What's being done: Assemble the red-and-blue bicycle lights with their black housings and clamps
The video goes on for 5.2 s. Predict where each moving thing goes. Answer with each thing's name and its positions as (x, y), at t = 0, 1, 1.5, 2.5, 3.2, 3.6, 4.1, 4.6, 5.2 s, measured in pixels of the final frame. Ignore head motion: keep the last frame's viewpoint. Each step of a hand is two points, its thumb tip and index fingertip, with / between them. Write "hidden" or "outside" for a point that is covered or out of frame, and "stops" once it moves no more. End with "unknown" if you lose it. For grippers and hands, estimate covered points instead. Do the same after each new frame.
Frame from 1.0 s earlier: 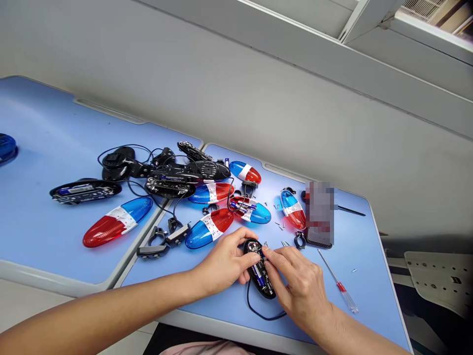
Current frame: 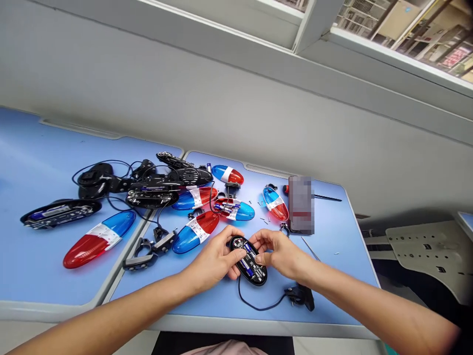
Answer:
black oval light housing: (248, 260) (247, 283) (243, 279) (253, 256) (259, 260) (259, 260) (259, 260) (260, 266) (262, 271)
red, white and blue light cover: (275, 203) (275, 203) (275, 203) (275, 203) (275, 203) (274, 200) (277, 246) (253, 250) (257, 257)
blue and silver battery: (253, 257) (248, 287) (244, 283) (259, 257) (267, 261) (267, 261) hidden hidden hidden
left hand: (252, 250)/(244, 240) (261, 271)/(257, 267) (260, 268)/(257, 262) (248, 272)/(253, 233) (214, 257)/(222, 243) (218, 259)/(227, 248) (253, 267)/(271, 237) (251, 262)/(251, 243) (253, 272)/(260, 250)
right hand: (257, 263)/(250, 248) (260, 264)/(252, 256) (257, 261)/(248, 252) (352, 283)/(335, 261) (333, 273)/(320, 262) (286, 219)/(281, 219) (302, 263)/(292, 261) (293, 258)/(282, 240) (286, 264)/(275, 251)

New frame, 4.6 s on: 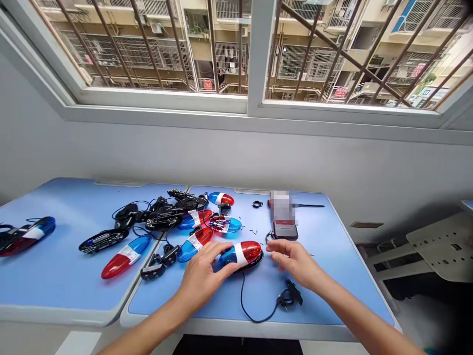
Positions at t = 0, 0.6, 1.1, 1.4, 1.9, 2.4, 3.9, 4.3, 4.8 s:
black oval light housing: (243, 264) (244, 266) (243, 266) (242, 262) (243, 258) (242, 265) (239, 262) (238, 265) (240, 251)
red, white and blue light cover: (240, 254) (242, 258) (242, 258) (242, 254) (244, 251) (245, 258) (238, 273) (238, 281) (241, 260)
left hand: (235, 261)/(235, 246) (237, 267)/(240, 247) (235, 265)/(239, 247) (232, 266)/(237, 238) (232, 263)/(237, 241) (230, 275)/(233, 251) (223, 273)/(226, 260) (213, 273)/(219, 281) (225, 263)/(224, 254)
right hand: (269, 254)/(264, 243) (265, 261)/(256, 251) (261, 263)/(256, 253) (261, 257)/(255, 252) (257, 251)/(251, 242) (257, 263)/(254, 252) (255, 274)/(255, 257) (256, 277)/(251, 257) (254, 262)/(249, 257)

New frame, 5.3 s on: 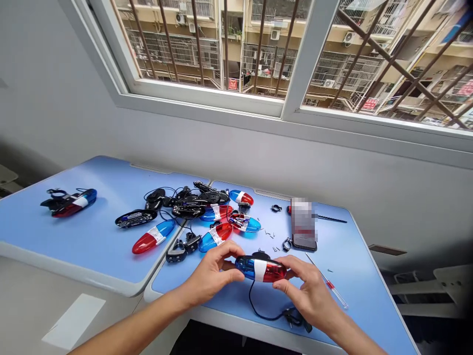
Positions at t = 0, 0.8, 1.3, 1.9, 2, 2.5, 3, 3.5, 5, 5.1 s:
black oval light housing: (260, 258) (251, 252) (258, 278) (262, 282) (261, 281) (262, 280) (265, 275) (262, 268) stops
red, white and blue light cover: (260, 270) (250, 245) (256, 286) (263, 293) (263, 293) hidden hidden hidden hidden hidden
black wired switch with clamp: (297, 319) (297, 319) (280, 218) (266, 214) stops
left hand: (245, 276)/(244, 261) (254, 254)/(259, 239) (248, 275)/(266, 271) (249, 285)/(270, 275) (247, 291)/(268, 278) (253, 289)/(270, 286) (256, 282)/(270, 274) (258, 280)/(267, 256) stops
right hand: (275, 279)/(272, 267) (282, 314)/(275, 268) (280, 225)/(273, 217) (272, 216)/(265, 207) (277, 217)/(271, 207) (311, 283)/(303, 272) (338, 295)/(329, 283) (287, 251)/(283, 253) (289, 264)/(290, 272) (288, 265)/(288, 274)

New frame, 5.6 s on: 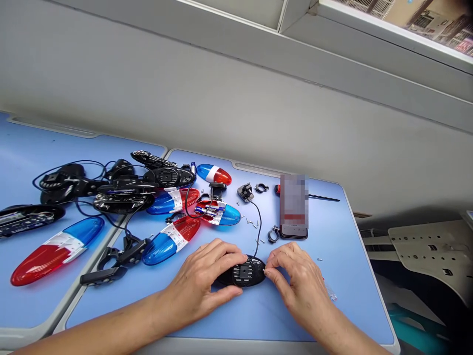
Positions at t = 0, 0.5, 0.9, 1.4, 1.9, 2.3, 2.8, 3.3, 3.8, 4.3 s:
screwdriver with clear and red handle: (330, 293) (330, 293) (330, 293) (330, 293) (330, 293) (322, 282) (314, 290) (308, 289) (294, 282) (293, 285)
right hand: (267, 267)/(269, 275) (267, 267)/(268, 274) (275, 269)/(263, 268) (276, 268)/(266, 272) (292, 282)/(282, 267) (330, 290)/(324, 282) (325, 295)/(309, 286) (319, 293)/(305, 284) (313, 286)/(303, 288) (319, 298)/(301, 292)

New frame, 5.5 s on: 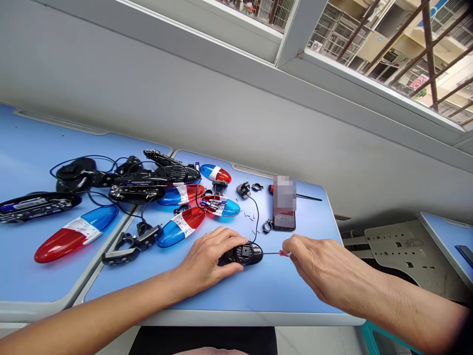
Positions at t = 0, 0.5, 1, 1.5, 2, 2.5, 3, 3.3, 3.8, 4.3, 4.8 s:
screwdriver with clear and red handle: (284, 253) (287, 253) (285, 254) (284, 254) (284, 257) (284, 252) (279, 251) (278, 249) (278, 256) (276, 253) (317, 250)
right hand: (295, 252)/(291, 257) (300, 253)/(297, 258) (297, 255)/(290, 259) (296, 256)/(293, 262) (292, 259)/(291, 263) (291, 249)/(297, 256) (283, 251)/(289, 256) (280, 241)/(290, 249) (297, 262)/(284, 259) (289, 255)/(285, 253) (328, 240)/(323, 246)

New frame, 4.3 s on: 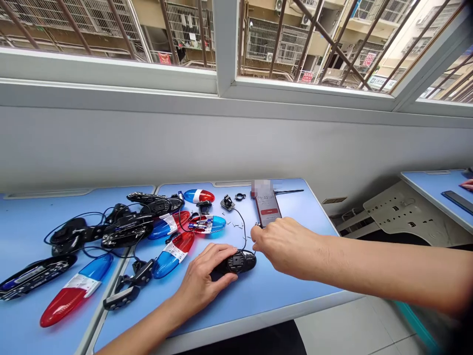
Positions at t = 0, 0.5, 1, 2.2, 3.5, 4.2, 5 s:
screwdriver with clear and red handle: (255, 248) (292, 234) (289, 226) (281, 234) (261, 244) (241, 249) (232, 247)
left hand: (234, 272)/(239, 252) (233, 276)/(235, 244) (233, 222)/(232, 227) (211, 252)/(217, 253) (223, 269)/(222, 250) stops
right hand: (267, 246)/(264, 246) (297, 223)/(299, 230) (292, 211)/(292, 219) (283, 222)/(282, 228) (267, 239)/(266, 238) (250, 249)/(243, 249) (239, 244)/(235, 248)

